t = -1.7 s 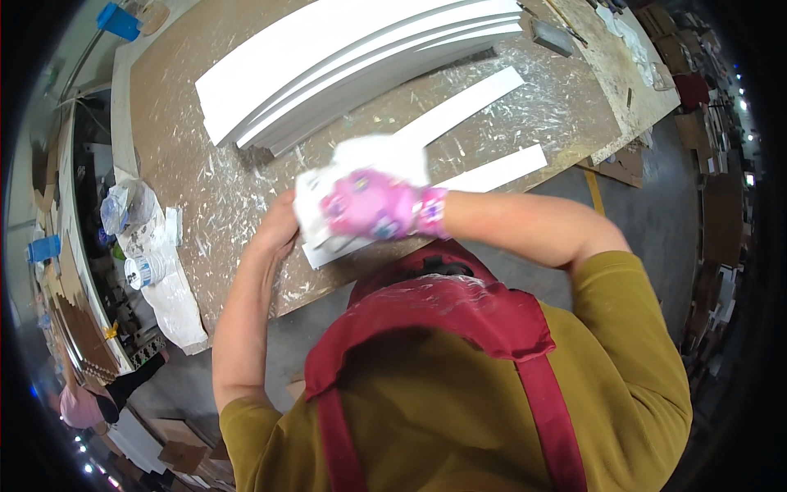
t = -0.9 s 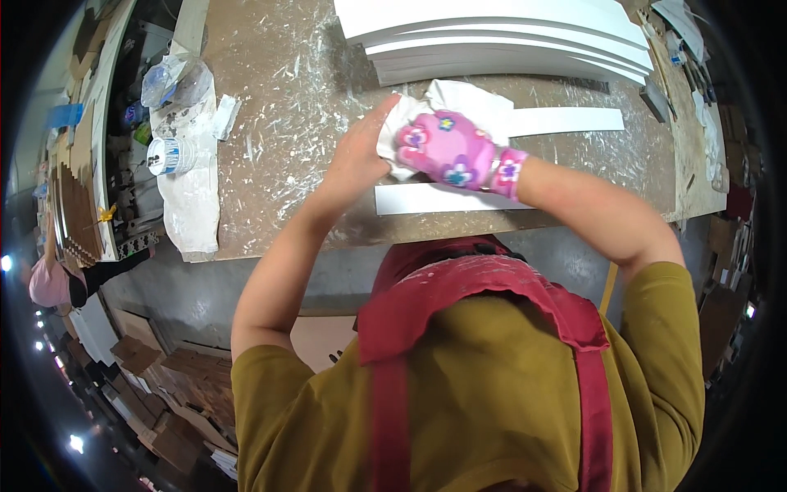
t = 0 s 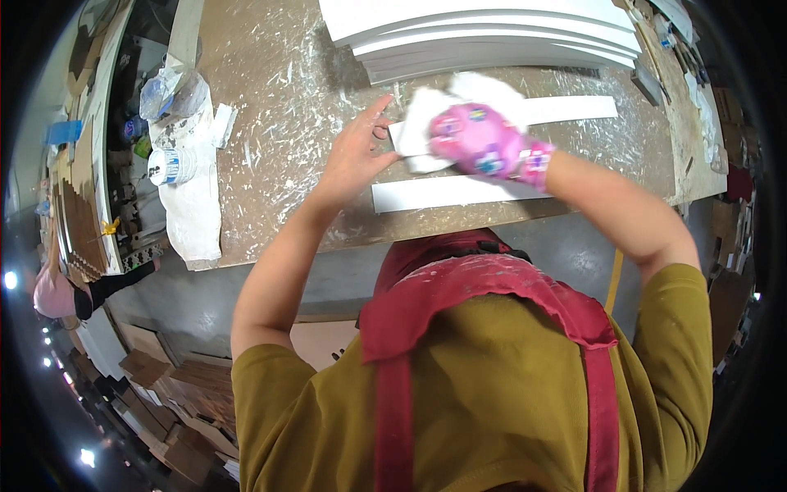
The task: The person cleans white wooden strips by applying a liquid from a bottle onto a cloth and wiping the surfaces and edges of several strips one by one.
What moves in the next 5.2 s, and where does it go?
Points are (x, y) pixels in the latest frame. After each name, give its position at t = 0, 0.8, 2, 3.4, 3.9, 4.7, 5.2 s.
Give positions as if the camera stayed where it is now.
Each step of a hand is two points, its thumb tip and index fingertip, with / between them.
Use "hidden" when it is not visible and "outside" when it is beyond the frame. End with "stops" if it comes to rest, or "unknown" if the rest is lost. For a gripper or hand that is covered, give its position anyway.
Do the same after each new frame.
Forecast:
white cloth: (457, 105) (642, 205) (619, 206) (599, 176) (629, 188) (619, 160) (658, 125)
white wooden strip: (523, 112) (526, 91) (513, 183) (478, 186) (495, 186) stops
white wooden strip: hidden hidden hidden hidden hidden outside (534, 109)
left hand: (401, 158)/(389, 100) (492, 107)/(487, 85) (471, 213)/(489, 165) (480, 206)/(489, 159) (484, 204)/(492, 153) (428, 6)/outside (480, 135)/(475, 102)
right hand: (446, 152)/(434, 138) (649, 211)/(650, 195) (625, 201)/(620, 190) (583, 200)/(579, 185) (629, 200)/(634, 180) (634, 162)/(633, 146) (660, 142)/(662, 123)

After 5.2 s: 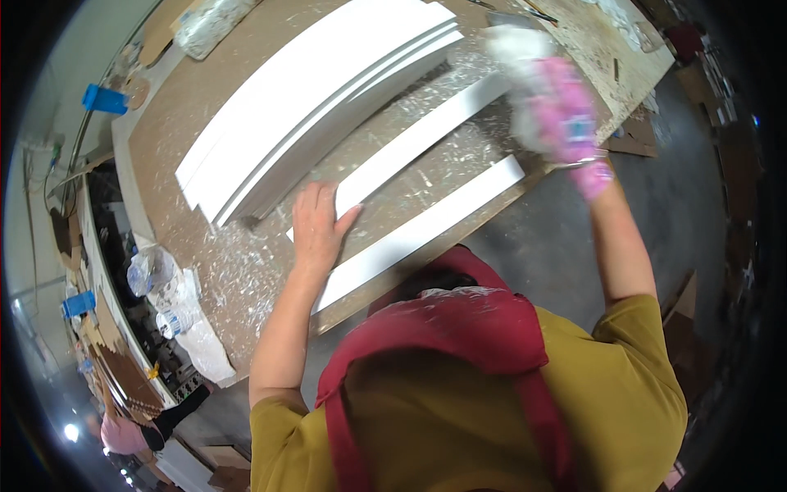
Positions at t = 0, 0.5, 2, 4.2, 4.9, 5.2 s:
white cloth: (523, 76) (538, 74) (437, 117) (513, 74) (489, 85) (498, 79)
white wooden strip: (393, 155) (402, 151) (361, 184) (397, 161) (408, 153) (408, 153)
left hand: (357, 210)/(336, 187) (330, 226)/(309, 193) (314, 238)/(301, 215) (368, 199)/(359, 170) (440, 115)/(430, 119) (403, 144)/(392, 137)
right hand: (534, 94)/(526, 70) (543, 74)/(533, 56) (455, 108)/(431, 93) (501, 74)/(493, 63) (482, 99)/(476, 79) (481, 95)/(477, 87)

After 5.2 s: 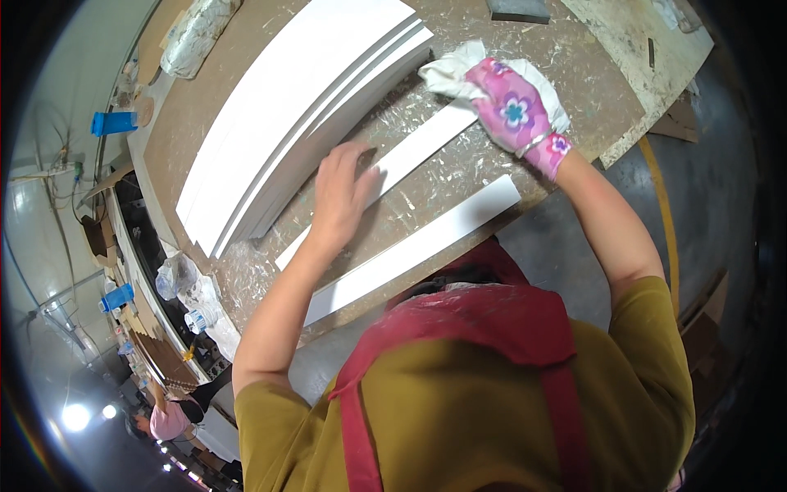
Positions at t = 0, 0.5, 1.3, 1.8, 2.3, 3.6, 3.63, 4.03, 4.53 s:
white cloth: (486, 76) (424, 130) (530, 73) outside (515, 46) (495, 35) (491, 32) (529, 32) (470, 73)
white wooden strip: (387, 170) (371, 188) (379, 185) stops
left hand: (377, 167)/(368, 158) (387, 188)/(376, 159) outside outside outside outside outside outside (332, 236)/(322, 212)
right hand: (465, 100)/(462, 88) (433, 151)/(424, 148) (555, 50)/(541, 43) outside (541, 56)/(525, 45) (516, 17)/(490, 9) (516, 17)/(490, 9) (570, 24)/(546, 10) (479, 120)/(460, 98)

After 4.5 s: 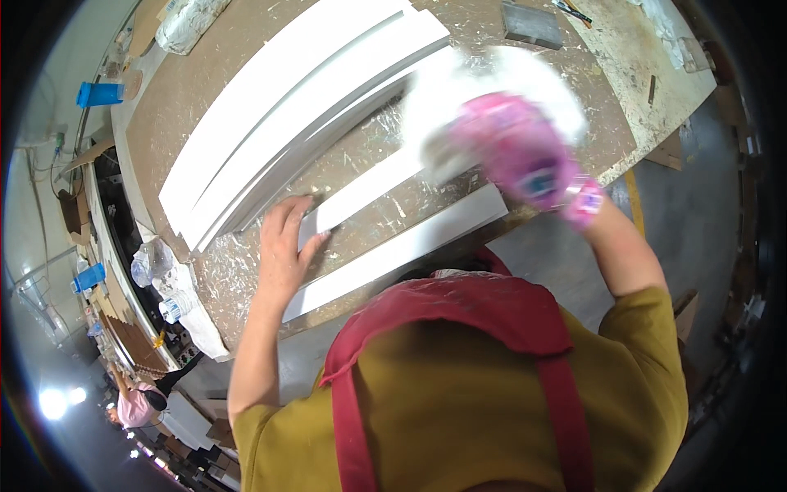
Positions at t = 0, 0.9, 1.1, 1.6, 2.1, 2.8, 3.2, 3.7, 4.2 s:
white cloth: (486, 92) (547, 89) (437, 131) (399, 123) (567, 82) (521, 158) (355, 245) (340, 251) (311, 265)
white wooden strip: (375, 182) (371, 182) (367, 184) (345, 196) (359, 185) (350, 191) stops
left hand: (323, 234)/(316, 209) (331, 230)/(318, 202) (330, 232)/(317, 205) (288, 265)/(270, 240) (292, 255)/(275, 233) (357, 292)/(334, 255) (316, 299)/(301, 280) (316, 299)/(300, 279) (302, 298)/(266, 273)
right hand: (487, 140)/(472, 115) (548, 100)/(524, 83) (454, 174)/(418, 158) (400, 171)/(381, 152) (564, 93)/(547, 90) (538, 176)/(524, 161) (350, 300)/(321, 284) (338, 297)/(323, 288) (307, 303)/(292, 296)

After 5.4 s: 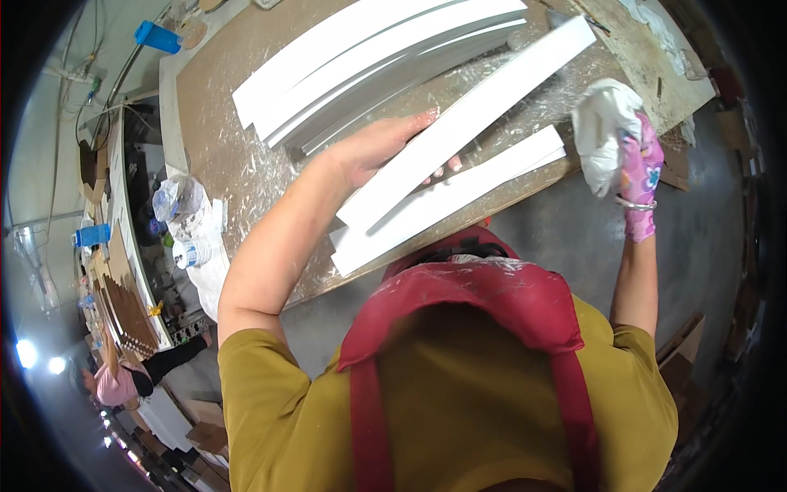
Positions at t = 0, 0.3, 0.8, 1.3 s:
white cloth: (603, 129) (494, 127) (604, 147) (600, 140)
white wooden strip: (465, 119) (548, 88) (464, 186) (455, 189)
left hand: (434, 118)/(454, 144) (459, 124)/(479, 146) (413, 233)/(413, 197) (407, 232)/(411, 196)
right hand: (622, 137)/(632, 109) (462, 183)/(453, 149) (617, 135)/(616, 124) (573, 168)/(552, 125)

